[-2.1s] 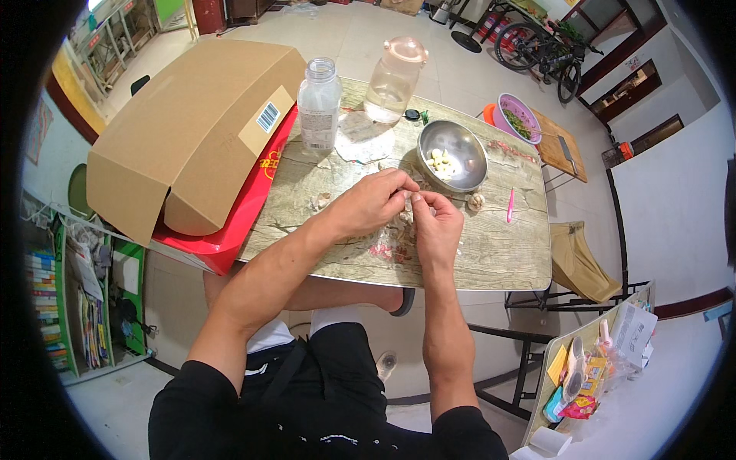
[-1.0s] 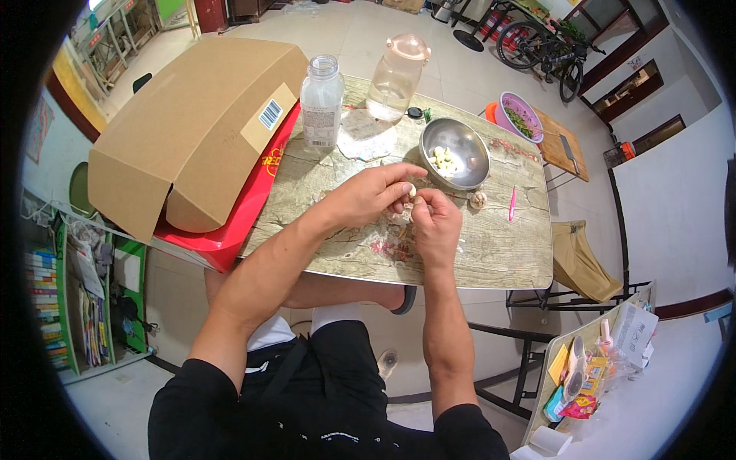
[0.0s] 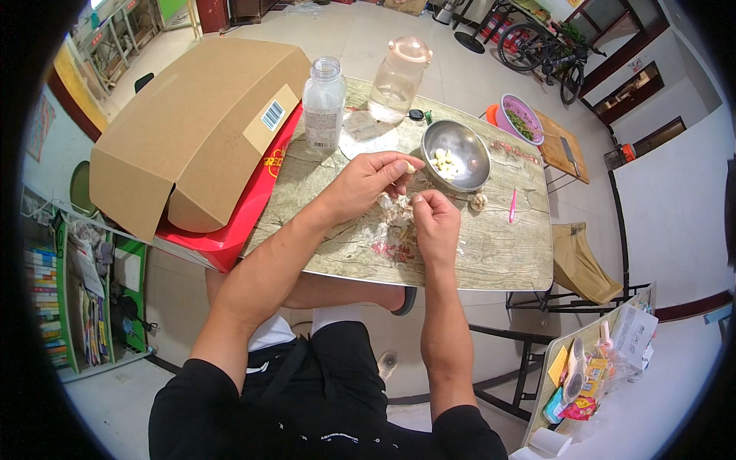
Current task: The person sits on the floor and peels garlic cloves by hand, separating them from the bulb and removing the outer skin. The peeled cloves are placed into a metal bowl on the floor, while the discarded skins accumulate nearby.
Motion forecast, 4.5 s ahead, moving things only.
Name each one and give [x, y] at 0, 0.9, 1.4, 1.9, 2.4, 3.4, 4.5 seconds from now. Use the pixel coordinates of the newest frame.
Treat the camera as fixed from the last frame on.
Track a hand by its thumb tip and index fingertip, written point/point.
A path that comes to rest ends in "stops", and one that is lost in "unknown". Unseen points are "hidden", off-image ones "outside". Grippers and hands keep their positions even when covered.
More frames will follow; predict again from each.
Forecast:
garlic clove: [409, 168] [419, 187] [414, 192] [415, 188] [430, 188] [414, 190] [432, 188]
left hand: [405, 162]/[421, 168] [413, 182]/[422, 184] [410, 188]/[406, 200] [410, 185]/[407, 198] [408, 193]/[406, 200] [411, 192]/[408, 200] [405, 197]/[402, 201]
right hand: [417, 198]/[413, 200] [421, 195]/[429, 184] [416, 197]/[422, 186] [413, 196]/[418, 187] [439, 187]/[429, 185] [418, 197]/[420, 186] [438, 188]/[431, 178]

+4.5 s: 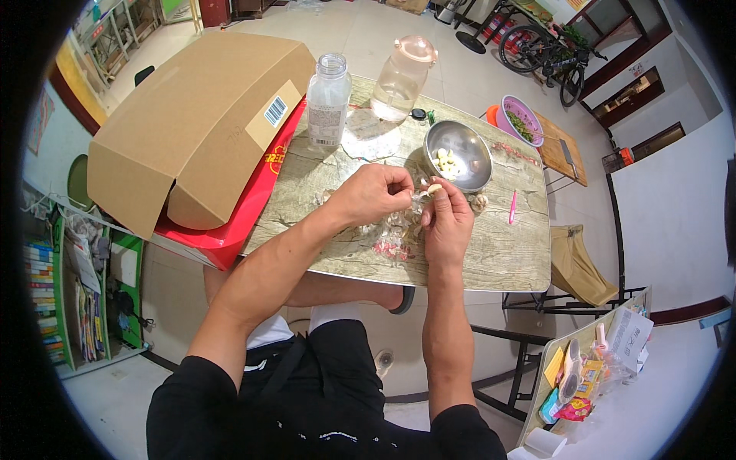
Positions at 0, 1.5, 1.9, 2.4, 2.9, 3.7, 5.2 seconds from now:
left hand: [407, 197]/[404, 200] [408, 191]/[405, 194] [417, 192]/[417, 197] [412, 189]/[409, 189] [413, 192]/[413, 193] [399, 190]/[392, 187] [418, 185]/[417, 187]
right hand: [440, 188]/[433, 178] [421, 194]/[417, 184] [428, 191]/[428, 183] [426, 192]/[423, 184] [433, 191]/[428, 181] [432, 193]/[434, 181] [424, 196]/[431, 187]

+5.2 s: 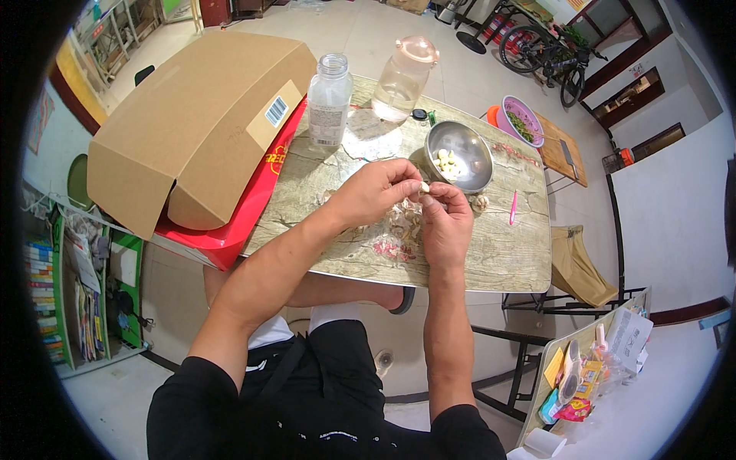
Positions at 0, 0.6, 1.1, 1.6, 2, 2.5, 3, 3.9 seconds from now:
garlic clove: [424, 186] [424, 190] [423, 189] [420, 190] [420, 193] [419, 192] [421, 184] [420, 172]

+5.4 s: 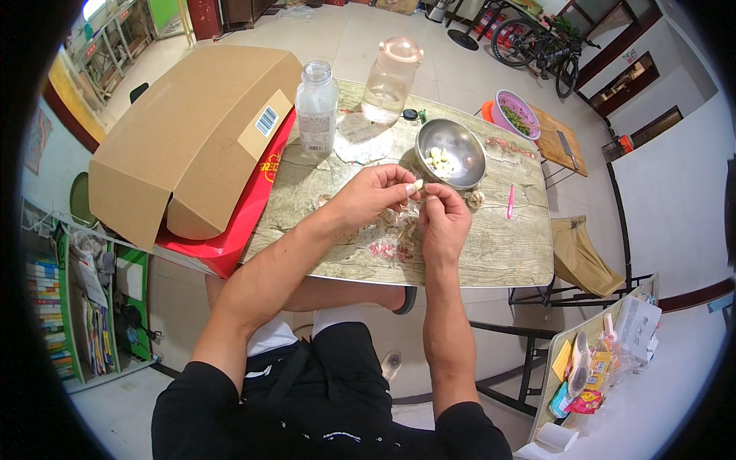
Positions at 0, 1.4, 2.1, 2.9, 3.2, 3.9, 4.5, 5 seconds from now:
garlic clove: [416, 185] [420, 189] [428, 160] hidden hidden hidden hidden hidden
garlic clove: hidden hidden hidden [425, 205] [422, 199] [409, 189] [411, 189] [416, 188]
left hand: [412, 189]/[416, 188] [415, 195]/[418, 192] [427, 161]/[423, 158] [419, 157]/[414, 148] [407, 215]/[414, 196] [412, 198]/[405, 192] [407, 184]/[407, 187] [404, 186]/[404, 185]
right hand: [428, 195]/[425, 188] [426, 191]/[423, 191] [415, 198]/[414, 201] [437, 210]/[438, 191] [457, 207]/[442, 189] [444, 202]/[447, 202] [411, 196]/[409, 186] [418, 193]/[417, 183]

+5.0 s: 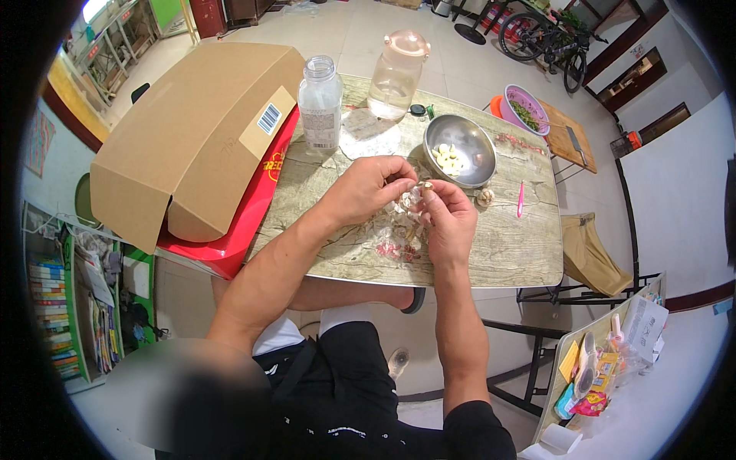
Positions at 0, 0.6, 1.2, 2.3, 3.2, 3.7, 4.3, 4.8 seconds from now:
garlic clove: [424, 186] [416, 189] [413, 192] [425, 188] [419, 190] [417, 192] [421, 197] [414, 201]
left hand: [412, 185]/[413, 184] [412, 192]/[403, 187] [408, 198]/[396, 187] [412, 191]/[405, 191] [413, 192]/[423, 180] [410, 195]/[421, 183] [414, 203]/[425, 189] [408, 202]/[417, 196]
right hand: [427, 191]/[426, 181] [415, 197]/[421, 184] [411, 201]/[416, 187] [427, 190]/[428, 184] [426, 190]/[420, 188] [422, 192]/[416, 195] [427, 195]/[423, 204] [418, 201]/[420, 205]

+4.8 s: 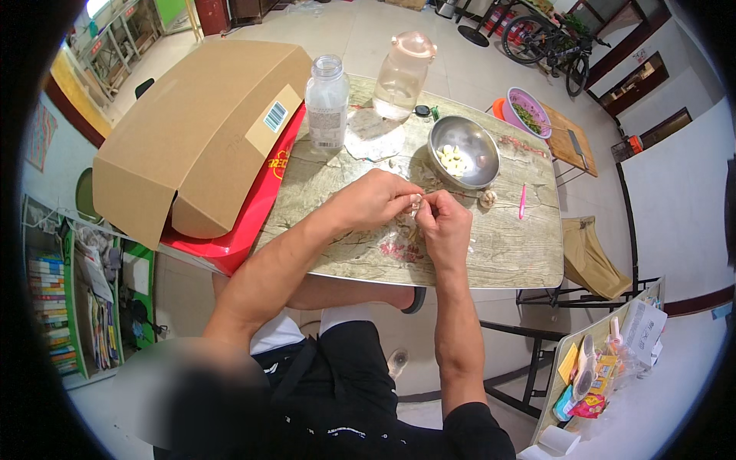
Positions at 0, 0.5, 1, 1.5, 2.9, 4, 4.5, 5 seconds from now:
garlic clove: [417, 201] [411, 202] [409, 196] [404, 204] [427, 176] [424, 186] stops
left hand: [412, 202]/[420, 196] [407, 201]/[414, 201] [405, 191]/[412, 198] [405, 195]/[398, 208] [422, 181]/[435, 164] [413, 196]/[431, 180] [417, 188]/[433, 174] [415, 184]/[434, 171]
right hand: [422, 201]/[423, 205] [416, 209]/[418, 207] [415, 201]/[410, 202] [412, 210]/[414, 207] [446, 206]/[442, 211] [426, 195]/[429, 192] [431, 195]/[435, 195] [438, 190]/[443, 184]

